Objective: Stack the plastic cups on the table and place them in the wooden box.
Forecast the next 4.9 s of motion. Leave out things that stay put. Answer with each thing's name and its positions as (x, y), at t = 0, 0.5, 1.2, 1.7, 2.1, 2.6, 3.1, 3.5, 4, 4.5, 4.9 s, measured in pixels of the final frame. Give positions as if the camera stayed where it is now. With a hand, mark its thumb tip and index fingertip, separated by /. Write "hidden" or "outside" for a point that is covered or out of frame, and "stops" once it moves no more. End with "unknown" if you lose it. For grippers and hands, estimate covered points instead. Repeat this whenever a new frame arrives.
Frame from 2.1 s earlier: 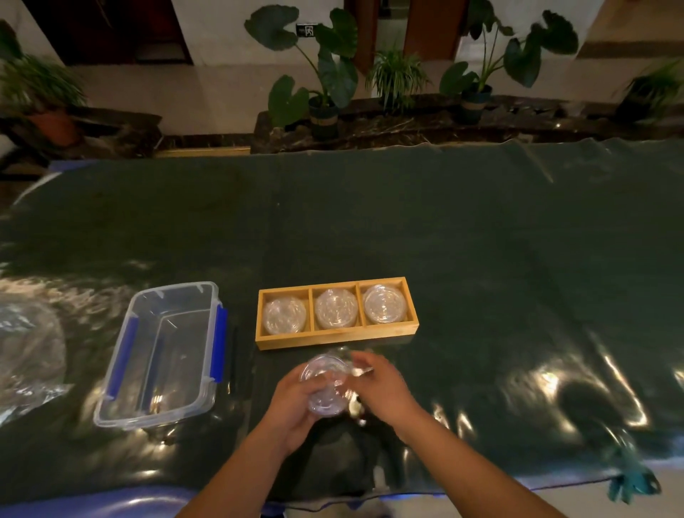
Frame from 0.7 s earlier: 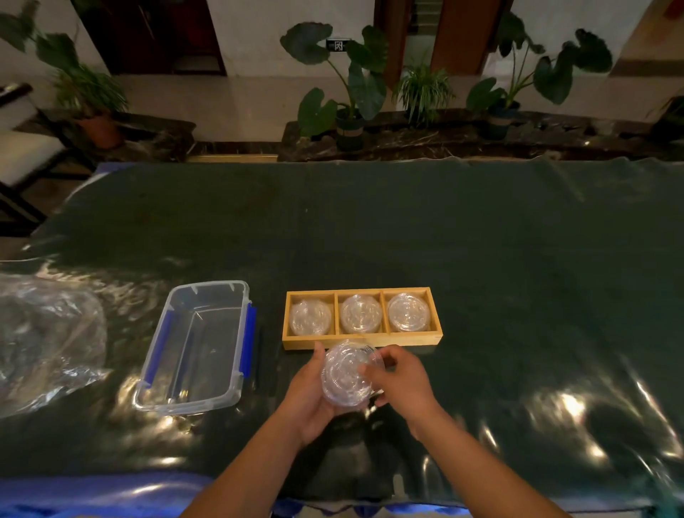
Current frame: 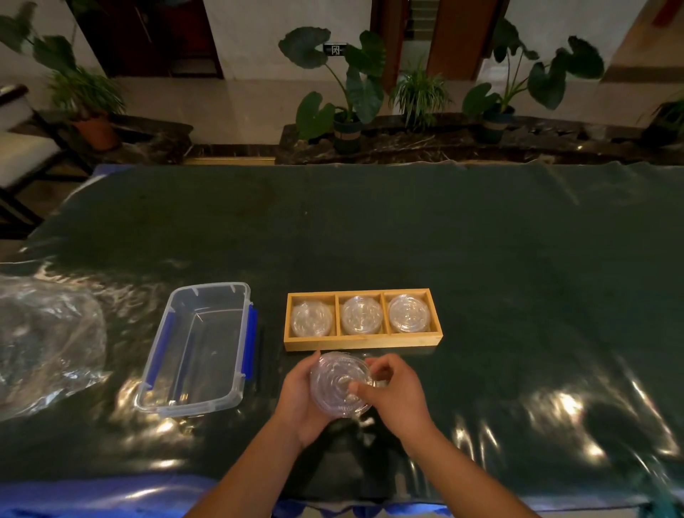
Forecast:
stack of clear plastic cups: (340, 386) (330, 380) (315, 369) (338, 353) (365, 348) (324, 341) (317, 346) (320, 346) (326, 343) (344, 335) (313, 319)
clear plastic cup: (342, 383) (325, 374) (289, 358) (334, 332) (399, 308) (437, 287) (415, 298) (413, 299) (412, 286) (414, 280) (414, 280)
clear plastic cup: hidden hidden hidden hidden hidden hidden hidden hidden hidden (348, 321) (363, 298)
left hand: (324, 355)/(351, 364) (320, 350)/(329, 355) (299, 330)/(320, 341) (323, 324)/(337, 328) (350, 312)/(355, 323) (323, 325)/(321, 318) (313, 326)/(312, 323) (317, 326)/(316, 321) (320, 324)/(318, 319) (337, 319)/(338, 315) (303, 331)/(296, 314)
right hand: (348, 388)/(368, 375) (338, 379)/(350, 367) (321, 374)/(334, 362) (355, 351)/(368, 351) (393, 335)/(402, 324) (433, 305)/(439, 297) (420, 309)/(425, 301) (417, 310)/(425, 296) (411, 301)/(411, 293) (356, 323)/(362, 315) (375, 293)/(379, 286)

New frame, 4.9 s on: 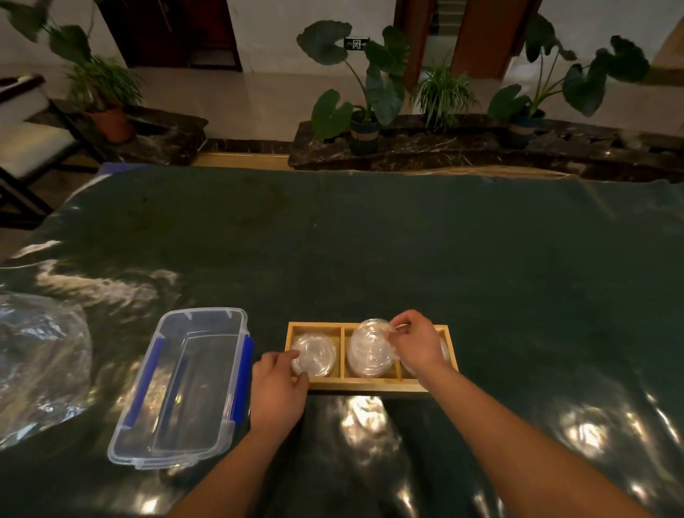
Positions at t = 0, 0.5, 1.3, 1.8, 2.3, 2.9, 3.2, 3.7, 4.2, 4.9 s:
clear plastic cup: (436, 351) (436, 351) (472, 359) (437, 348) (428, 345) (427, 346) (367, 338) (313, 341) (305, 348) (307, 351)
right hand: (386, 331)/(390, 324) (384, 334)/(385, 325) (452, 367)/(461, 359) (423, 374)/(436, 336) (406, 376)/(421, 333) (416, 368)/(426, 337) (359, 364)/(364, 328) (338, 328)/(328, 338) (325, 331)/(326, 332) (334, 333)/(332, 333)

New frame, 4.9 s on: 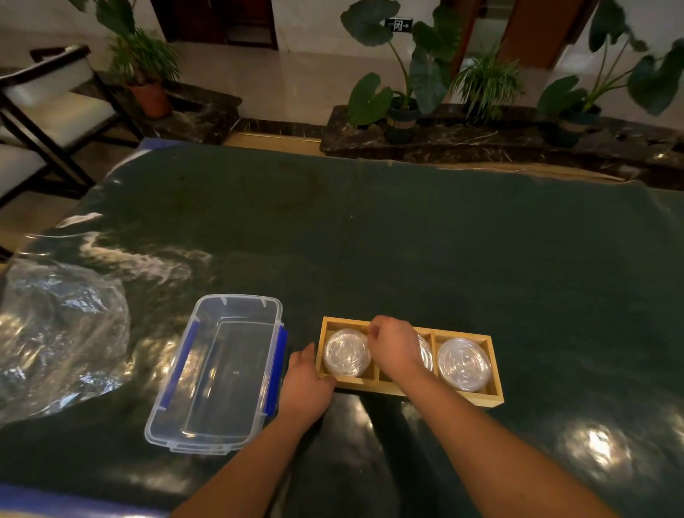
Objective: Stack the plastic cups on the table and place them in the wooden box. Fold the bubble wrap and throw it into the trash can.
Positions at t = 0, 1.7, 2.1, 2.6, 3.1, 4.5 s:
clear bubble wrap sheet: (61, 335) (61, 335) (61, 335) (61, 335) (61, 335) (42, 333)

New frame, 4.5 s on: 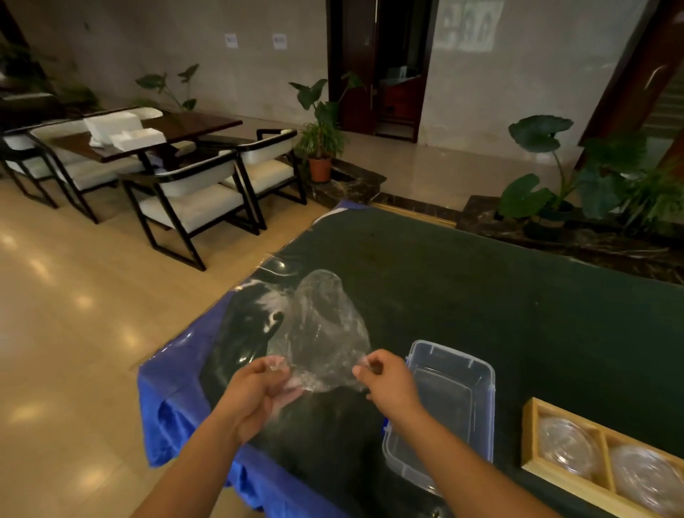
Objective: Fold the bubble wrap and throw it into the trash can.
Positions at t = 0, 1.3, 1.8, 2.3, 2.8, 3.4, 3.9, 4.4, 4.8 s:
clear bubble wrap sheet: (318, 333) (523, 415) (562, 399) (561, 375) (603, 455) outside (634, 444) (640, 453) (632, 513)
left hand: (288, 376)/(284, 365) (454, 399)/(464, 409) (477, 439)/(484, 444) (455, 395)/(461, 408) (516, 354)/(478, 357) (509, 383)/(522, 376) (520, 410)/(533, 408) (495, 412)/(510, 382) (468, 407)/(493, 417)
right hand: (355, 366)/(359, 369) (583, 376)/(564, 365) (643, 397)/(631, 387) (621, 472)/(619, 481) (644, 512)/(636, 478) outside outside/(679, 431) outside outside

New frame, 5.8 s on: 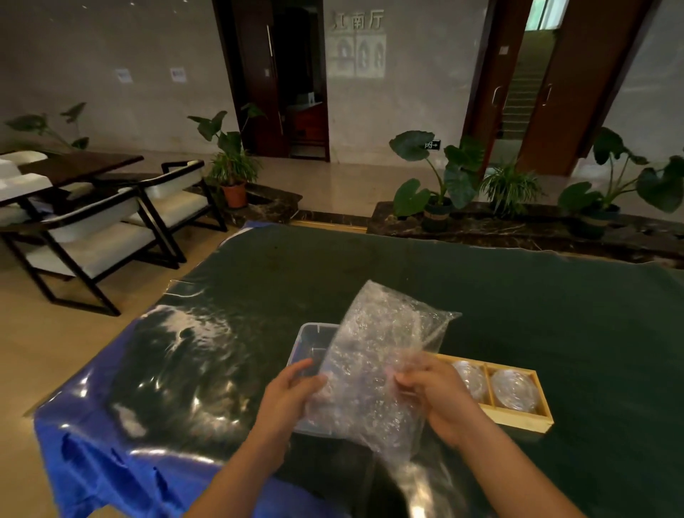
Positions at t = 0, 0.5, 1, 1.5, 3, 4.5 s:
clear bubble wrap sheet: (376, 366) (376, 387) (395, 381) (393, 399) (361, 387) outside
left hand: (330, 380)/(316, 360) (337, 370)/(347, 366) (343, 382)/(352, 351) (350, 390)/(357, 363) (341, 377)/(342, 363) outside
right hand: (397, 381)/(391, 367) (409, 354)/(410, 369) (418, 378)/(411, 360) (415, 367)/(407, 355) (370, 384)/(371, 367) outside

